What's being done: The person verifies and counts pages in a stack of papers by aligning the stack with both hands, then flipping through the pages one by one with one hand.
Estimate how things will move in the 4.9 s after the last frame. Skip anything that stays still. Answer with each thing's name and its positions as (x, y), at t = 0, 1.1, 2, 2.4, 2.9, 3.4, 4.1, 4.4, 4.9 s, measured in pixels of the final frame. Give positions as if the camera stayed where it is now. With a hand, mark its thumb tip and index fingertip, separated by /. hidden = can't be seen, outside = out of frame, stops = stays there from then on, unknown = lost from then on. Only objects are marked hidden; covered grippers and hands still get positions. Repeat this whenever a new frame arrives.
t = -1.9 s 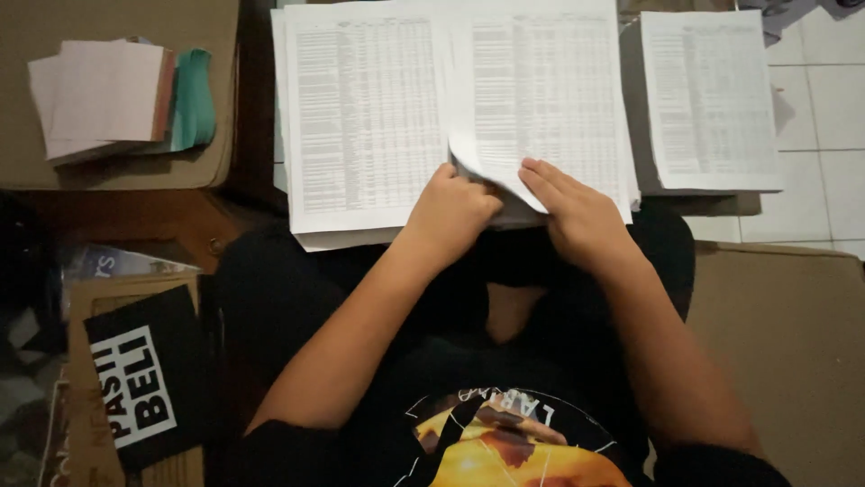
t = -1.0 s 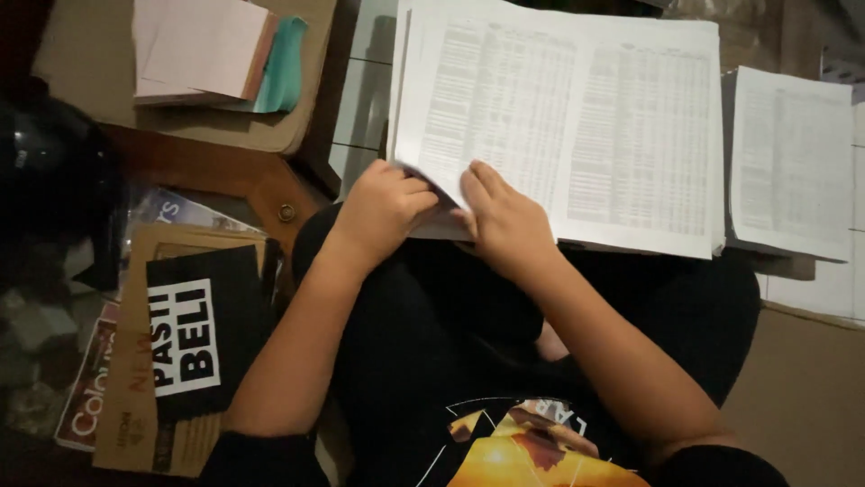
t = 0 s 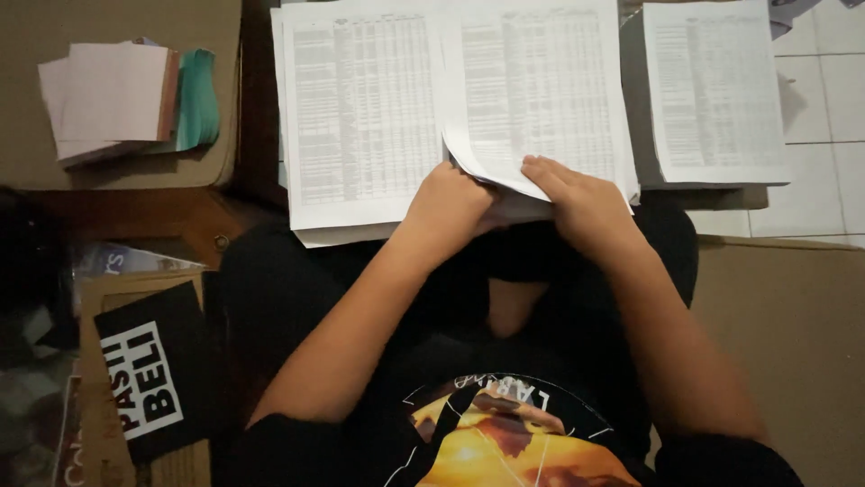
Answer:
bundle of printed white sheets: (532, 92) (401, 42) (357, 105) (569, 51) (530, 91) (510, 46) (355, 110) (411, 63) (536, 73)
left hand: (504, 211)/(485, 203) (338, 197)/(320, 164) (326, 191)/(329, 188) (498, 203)/(484, 195) (465, 205)/(459, 216) (392, 187)/(394, 163) (326, 211)/(327, 216) (334, 164)/(328, 135) (501, 217)/(477, 205)
right hand: (554, 188)/(523, 169) (445, 114)/(426, 84) (370, 209)/(354, 175) (670, 59)/(691, 48) (560, 202)/(521, 169) (584, 146)/(587, 169) (363, 212)/(356, 183) (449, 109)/(460, 130) (581, 165)/(539, 136)

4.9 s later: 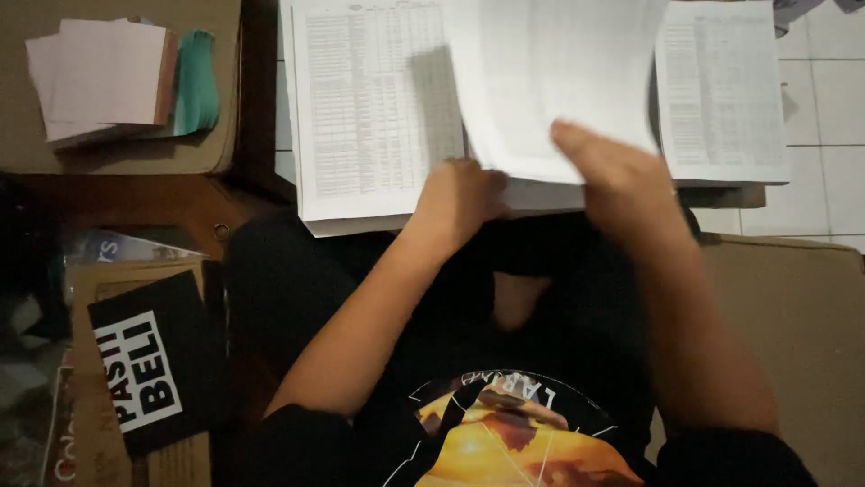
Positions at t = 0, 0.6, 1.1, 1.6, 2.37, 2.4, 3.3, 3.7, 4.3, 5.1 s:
bundle of printed white sheets: (557, 68) (537, 61) (374, 88) (387, 58) (540, 83) (540, 84) (374, 91) (376, 80) (550, 68) (533, 83)
left hand: (510, 212)/(487, 200) (419, 181)/(413, 164) (344, 218)/(332, 215) (340, 159)/(341, 142) (481, 198)/(479, 206) (471, 193)/(475, 208) (345, 215)/(333, 215) (330, 168)/(333, 145) (522, 213)/(501, 198) (510, 183)/(498, 195)
right hand: (598, 162)/(558, 131) (592, 167)/(584, 164) (388, 179)/(376, 169) (428, 166)/(417, 153) (583, 200)/(537, 161) (580, 201)/(537, 164) (390, 181)/(372, 170) (403, 172)/(399, 152) (611, 138)/(570, 120) (562, 190)/(540, 169)

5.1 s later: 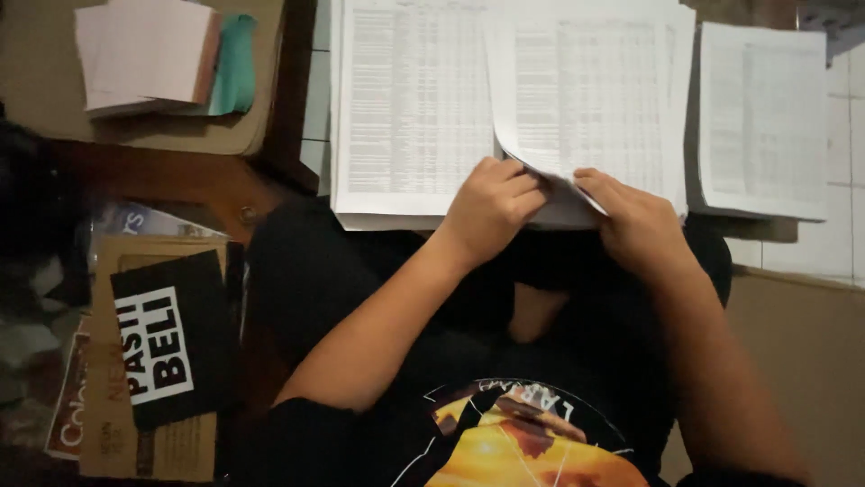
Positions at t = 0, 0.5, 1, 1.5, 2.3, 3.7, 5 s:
bundle of printed white sheets: (581, 95) (514, 26) (428, 88) (542, 58) (585, 98) (416, 94) (579, 95)
left hand: (548, 194)/(534, 205) (405, 227)/(391, 183) (383, 217)/(377, 212) (454, 176)/(464, 168) (545, 194)/(543, 203) (360, 189)/(363, 187) (543, 230)/(536, 197)
right hand: (597, 205)/(577, 182) (567, 102)/(542, 81) (427, 185)/(418, 167) (573, 92)/(570, 110) (583, 215)/(576, 178) (409, 206)/(410, 172) (598, 196)/(581, 181)

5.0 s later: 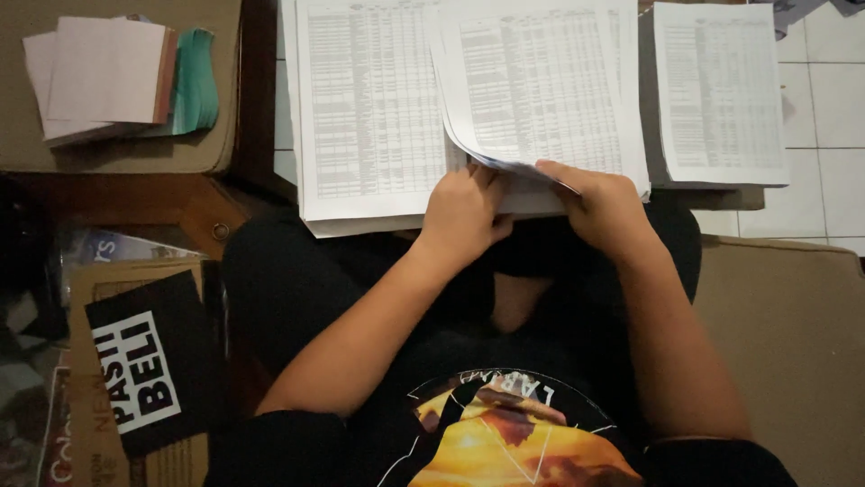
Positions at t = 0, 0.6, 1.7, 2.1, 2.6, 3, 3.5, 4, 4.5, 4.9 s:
bundle of printed white sheets: (530, 84) (528, 97) (527, 97) (517, 37) (373, 93) (446, 33) (510, 77) (524, 70) (519, 77) (540, 33)
left hand: (510, 220)/(499, 188) (508, 222)/(498, 186) (511, 188)/(504, 197) (372, 212)/(352, 177) (347, 217)/(343, 212) (304, 74)/(146, 36) (376, 87)/(356, 39) (377, 58)/outside (369, 62)/(330, 6) (381, 79)/(379, 46)
right hand: (558, 181)/(540, 168) (525, 212)/(533, 175) (541, 205)/(536, 176) (579, 101)/(553, 87) (399, 199)/(379, 171) (532, 124)/(514, 75) (612, 82)/(620, 58) (637, 87)/(698, 27) (653, 73)/outside (641, 85)/(663, 47)

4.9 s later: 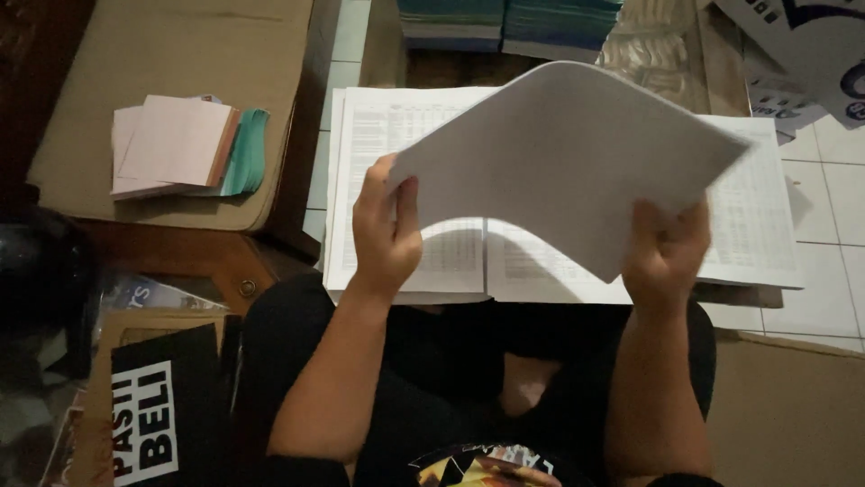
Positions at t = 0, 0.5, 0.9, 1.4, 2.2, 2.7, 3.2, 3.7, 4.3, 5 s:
bundle of printed white sheets: (551, 156) (541, 195) (540, 201) (540, 201) (520, 187) (514, 193) (507, 182) (444, 215) (449, 134) (454, 148)
left hand: (411, 184)/(412, 158) (406, 189)/(415, 175) (405, 190)/(423, 176) (402, 194)/(427, 177) (385, 187)/(384, 167) (383, 184)/(343, 151) (395, 173)/(386, 144) (357, 175)/(328, 153) (384, 224)/(400, 182) (358, 186)/(354, 170)
right hand: (643, 201)/(662, 171) (690, 217)/(684, 183) (681, 219)/(681, 172) (683, 200)/(758, 158) (671, 211)/(681, 185) (677, 203)/(762, 176) (607, 207)/(618, 166) (543, 276)/(519, 255) (510, 211)/(512, 166) (500, 194)/(519, 148)

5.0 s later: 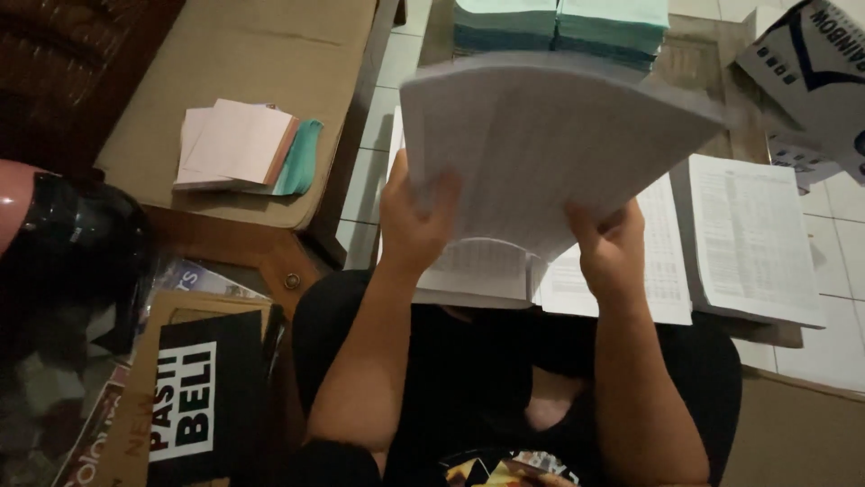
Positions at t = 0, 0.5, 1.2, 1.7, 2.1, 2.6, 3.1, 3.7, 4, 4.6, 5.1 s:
bundle of printed white sheets: (534, 156) (531, 171) (579, 196) outside outside (793, 240) (772, 234) (776, 239) (778, 235) (761, 238) (799, 232)
left hand: (455, 179)/(449, 166) (453, 180)/(448, 159) (512, 250)/(512, 227) (766, 297)/(771, 282) (738, 268)/(732, 262) (718, 266)/(698, 259) (738, 263)/(704, 260) (749, 267)/(710, 261) (744, 268)/(705, 258) (745, 277)/(695, 262) (644, 331)/(627, 317)
right hand: (566, 201)/(583, 163) (562, 209)/(573, 179) (698, 340)/(699, 327) (804, 415)/(805, 412) outside (802, 307)/(820, 293) (781, 306)/(792, 297) (786, 302)/(794, 299) (862, 326)/(817, 331) (822, 305)/(830, 297) (696, 328)/(699, 319)

